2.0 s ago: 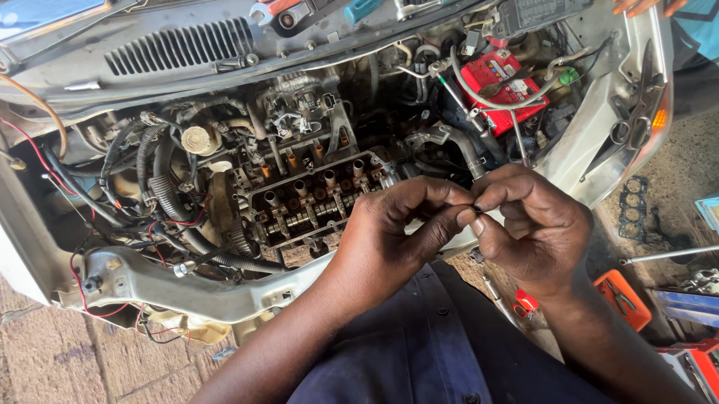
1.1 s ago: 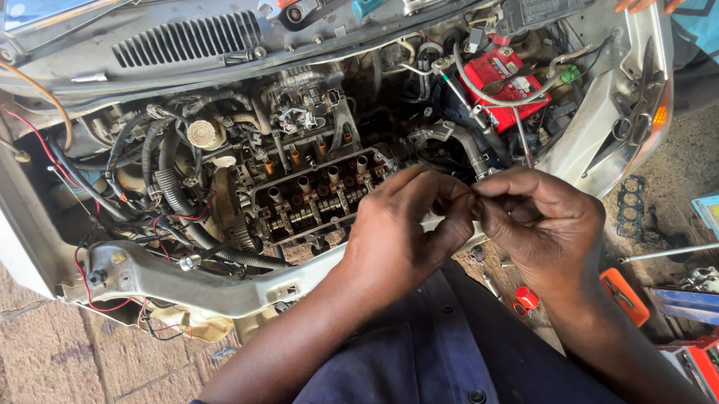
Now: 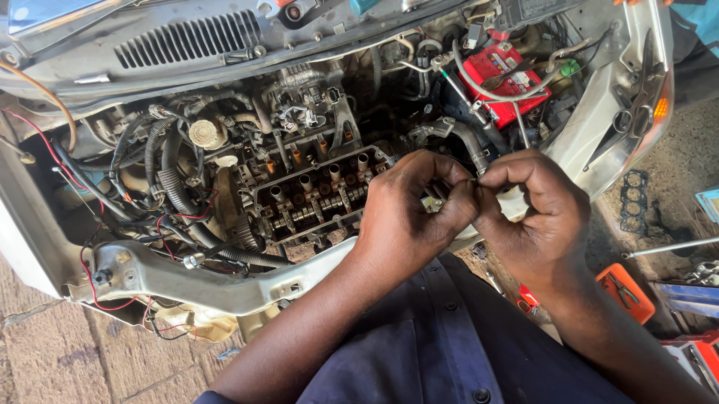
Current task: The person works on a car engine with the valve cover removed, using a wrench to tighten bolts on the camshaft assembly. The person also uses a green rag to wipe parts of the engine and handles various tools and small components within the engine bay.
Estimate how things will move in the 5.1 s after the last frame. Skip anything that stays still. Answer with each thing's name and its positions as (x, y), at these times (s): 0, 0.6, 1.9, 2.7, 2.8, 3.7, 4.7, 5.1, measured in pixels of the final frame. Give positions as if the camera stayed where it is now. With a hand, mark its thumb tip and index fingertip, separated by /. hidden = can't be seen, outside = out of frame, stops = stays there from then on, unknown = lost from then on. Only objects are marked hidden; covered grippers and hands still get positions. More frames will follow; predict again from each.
small dark bolt: (476, 182) (466, 177) (459, 168) (472, 210) (471, 226) (437, 214) hidden hidden
left hand: (468, 191)/(458, 180) (457, 178)/(449, 179) (445, 173)/(454, 173) (454, 219)/(450, 219) (456, 238)/(451, 236) (427, 215)/(426, 216) (372, 203)/(376, 199) (373, 207)/(378, 203)
right hand: (473, 189)/(490, 181) (470, 182)/(477, 174) (462, 174)/(466, 162) (485, 212)/(490, 209) (486, 233)/(489, 229) (443, 210)/(441, 213) (393, 207)/(393, 210) (394, 211)/(390, 210)

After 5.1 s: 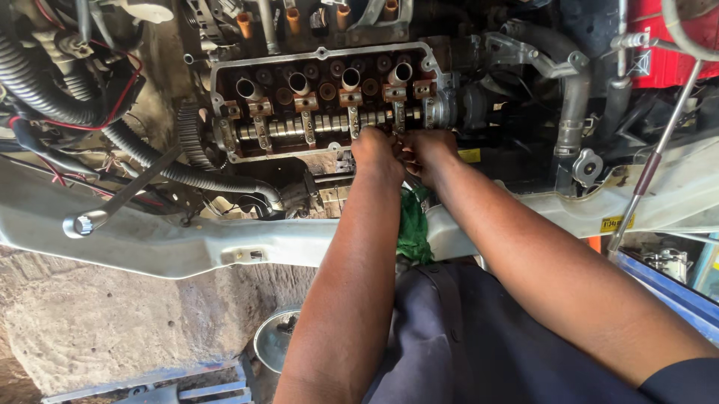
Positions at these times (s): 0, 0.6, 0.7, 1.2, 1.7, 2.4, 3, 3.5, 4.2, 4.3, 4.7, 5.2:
T-handle socket wrench with red band: (649, 172) (649, 172) (649, 172) (649, 172) (649, 172) (628, 154) outside (497, 186) (448, 165) (443, 163) (447, 155) (423, 165)
left hand: (378, 132)/(387, 127) (376, 128)/(388, 128) (373, 126)/(388, 127) (375, 125)/(388, 127) (361, 130)/(376, 127) (347, 129)/(367, 136) (355, 124)/(376, 124) (356, 125)/(377, 118) (358, 127)/(380, 125) (357, 129)/(378, 131) (356, 131)/(375, 131) (366, 117)/(377, 124)
right hand: (405, 142)/(401, 138) (406, 136)/(404, 138) (406, 134)/(404, 138) (407, 131)/(400, 137) (411, 147)/(402, 143) (620, 167)/(644, 152) outside (471, 200)/(473, 185) (425, 180)/(429, 167) (428, 180)/(431, 166) (430, 170)/(438, 156) (418, 175)/(442, 139)

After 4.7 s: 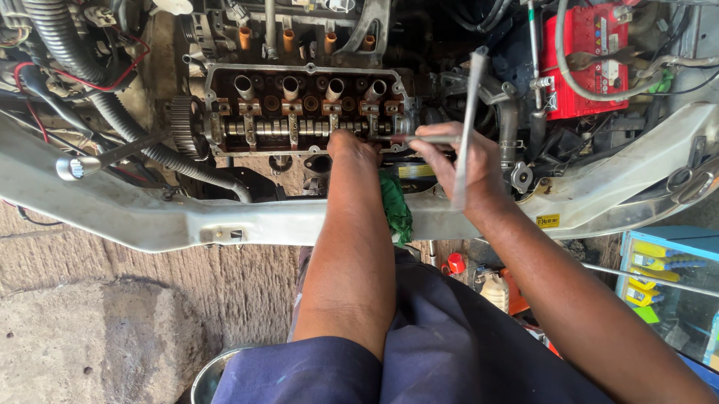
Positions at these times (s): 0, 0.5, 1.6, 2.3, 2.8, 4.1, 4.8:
T-handle socket wrench with red band: (427, 139) (392, 146) (310, 145) (332, 143) (348, 146) (378, 152) (377, 177)
left hand: (341, 134)/(354, 139) (349, 124)/(356, 134) (393, 130)/(381, 136) (393, 129)/(371, 140) (391, 132)/(375, 139) (384, 129)/(374, 134) (377, 128)/(370, 132)
right hand: (416, 145)/(424, 133) (411, 140)/(436, 104) (419, 158)/(393, 111) (432, 146)/(408, 103) (433, 141)/(428, 100) (441, 152)/(445, 110) (483, 166)/(431, 116)

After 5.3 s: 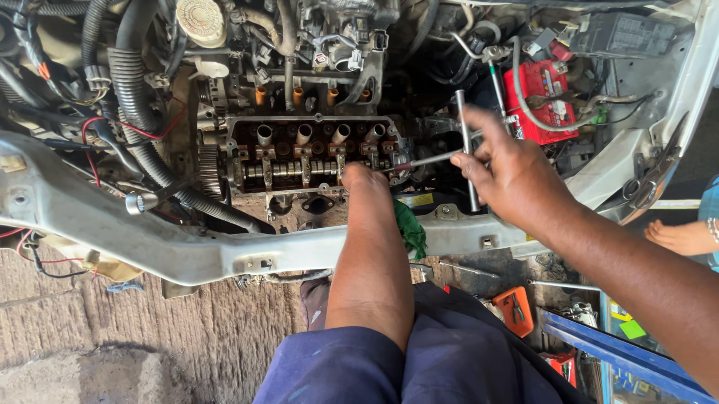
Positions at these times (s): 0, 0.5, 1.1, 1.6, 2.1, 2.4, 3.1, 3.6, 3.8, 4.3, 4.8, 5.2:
T-handle socket wrench with red band: (433, 159) (424, 169) (446, 162) (442, 150) (447, 142) (448, 134) (450, 122) (457, 119) (450, 126) (457, 119) (452, 124) (447, 126)
left hand: (374, 171)/(367, 174) (372, 172)/(367, 172) (441, 181)/(436, 152) (448, 158)/(443, 144) (449, 155)/(449, 130) (451, 143)/(449, 114) (445, 136)/(444, 105) (443, 138)/(443, 115) (445, 137)/(444, 112) (444, 135)/(442, 117) (447, 134)/(442, 113) (468, 141)/(429, 104)
right hand: (457, 163)/(462, 121) (447, 167)/(464, 122) (459, 144)/(469, 134) (459, 176)/(448, 143) (468, 155)/(455, 142) (472, 144)/(453, 133) (494, 93)/(494, 67) (493, 94)/(515, 90) (476, 109)/(508, 103) (490, 110)/(487, 89) (495, 132)/(475, 105) (448, 119)/(478, 109)

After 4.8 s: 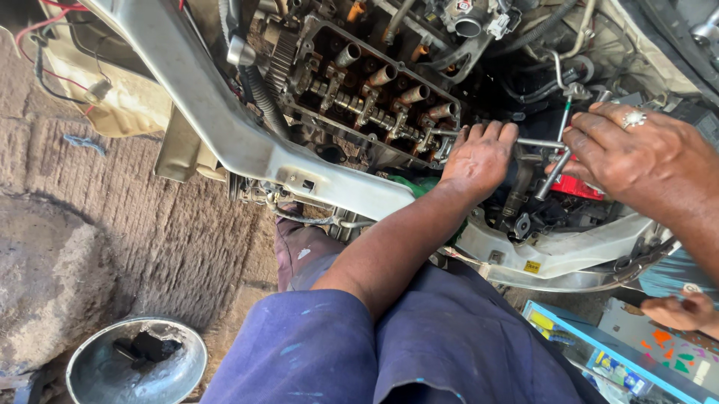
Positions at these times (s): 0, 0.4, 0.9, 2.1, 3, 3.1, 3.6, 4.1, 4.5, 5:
T-handle socket wrench with red band: (524, 141) (515, 141) (490, 148) (484, 162) (488, 161) (482, 168) (480, 182) (482, 174) (481, 170) (483, 163)
left hand: (503, 150)/(510, 128) (523, 165)/(510, 112) (561, 142)/(547, 110) (541, 192)/(515, 146) (561, 148)/(555, 148) (579, 144)/(558, 151) (546, 182)/(545, 176) (537, 205)/(532, 167) (544, 170)/(541, 153) (552, 150)/(550, 150)
right hand: (570, 169)/(570, 134) (527, 134)/(555, 142) (524, 139)/(539, 151) (528, 183)/(524, 175) (531, 182)/(528, 172) (529, 182)/(531, 188) (522, 210)/(534, 207) (526, 220)/(525, 208) (522, 199)/(521, 191) (520, 177)/(527, 167)

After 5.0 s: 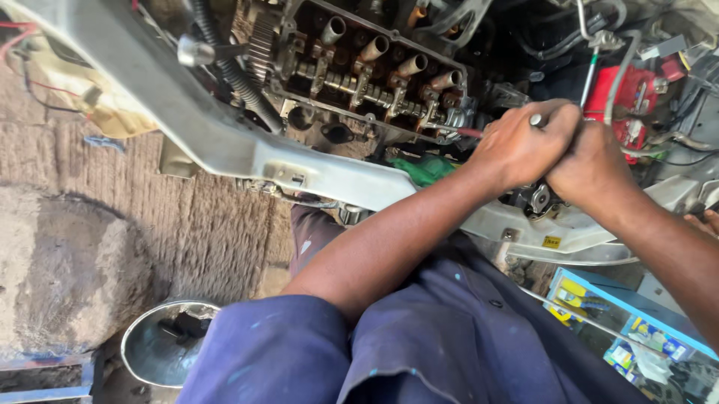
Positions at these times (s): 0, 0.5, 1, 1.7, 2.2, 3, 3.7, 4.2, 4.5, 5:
T-handle socket wrench with red band: (492, 136) (497, 119) (482, 105) (481, 122) (503, 144) (525, 181) (542, 211) stops
offset ring spanner: (220, 53) (220, 53) (220, 53) (220, 53) (220, 53) (220, 53) (220, 53) (220, 53) (201, 28) (217, 25)
left hand: (569, 114)/(570, 113) (566, 111)/(580, 101) (531, 85)/(547, 76) (585, 87)/(570, 96) (550, 160)/(535, 111) (214, 117)/(223, 110) (158, 123)/(173, 130) (181, 35)/(195, 42) (201, 34)/(217, 42) (194, 34)/(214, 39)
right hand: (536, 147)/(544, 135) (548, 141)/(565, 141) (548, 122)/(573, 116) (550, 135)/(556, 128) (589, 180)/(590, 193) (509, 239)/(538, 235) (527, 249)/(555, 244) (299, 151)/(335, 107) (187, 74)/(202, 34) (211, 83)/(212, 45)

